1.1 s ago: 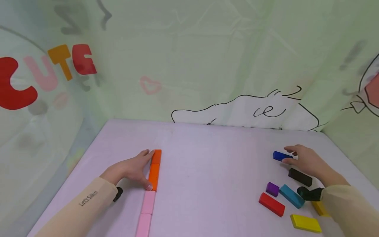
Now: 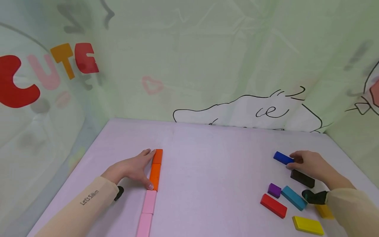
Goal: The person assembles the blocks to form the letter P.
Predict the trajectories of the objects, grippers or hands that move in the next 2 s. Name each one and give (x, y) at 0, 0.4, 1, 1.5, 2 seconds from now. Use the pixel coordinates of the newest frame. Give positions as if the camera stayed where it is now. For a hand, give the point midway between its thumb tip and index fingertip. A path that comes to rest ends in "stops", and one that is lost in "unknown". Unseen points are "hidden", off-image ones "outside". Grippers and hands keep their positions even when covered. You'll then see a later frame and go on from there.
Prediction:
dark blue block: (284, 159) (277, 160) (275, 160) (257, 157) (238, 154)
right hand: (298, 163) (290, 161) (287, 160) (269, 157) (249, 154)

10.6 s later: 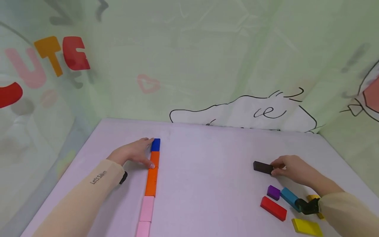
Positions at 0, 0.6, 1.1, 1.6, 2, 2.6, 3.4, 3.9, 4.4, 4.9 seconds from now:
dark brown block: (264, 168) (237, 161) (217, 158) (201, 156) (192, 152) (180, 148) (171, 145) stops
right hand: (280, 170) (253, 163) (233, 159) (217, 155) (208, 151) (196, 147) (186, 143) (184, 141) stops

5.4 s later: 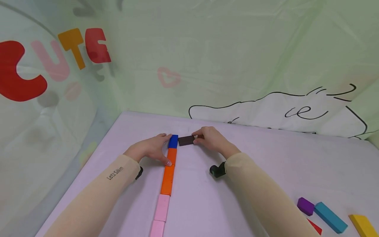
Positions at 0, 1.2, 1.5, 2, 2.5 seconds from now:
right hand: (202, 138) (202, 139) (202, 139) (203, 138) (226, 144)

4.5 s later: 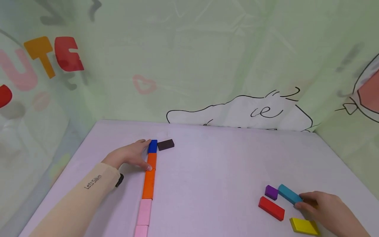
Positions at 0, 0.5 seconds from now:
teal block: (290, 194) (266, 173)
right hand: (305, 206) (282, 177)

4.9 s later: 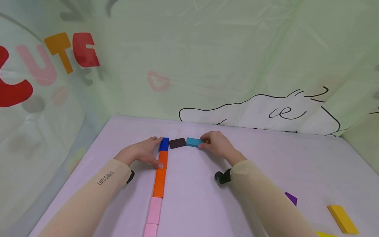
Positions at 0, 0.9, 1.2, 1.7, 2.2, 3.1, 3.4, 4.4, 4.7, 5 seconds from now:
red block: hidden (288, 219) (288, 219) (288, 219) (290, 219) (288, 224) (285, 224) (245, 184) (235, 176) (229, 170)
right hand: (209, 143) (236, 153) (256, 164) (288, 186) (305, 221) (300, 223) (297, 222) (256, 185) (246, 177) (241, 171)

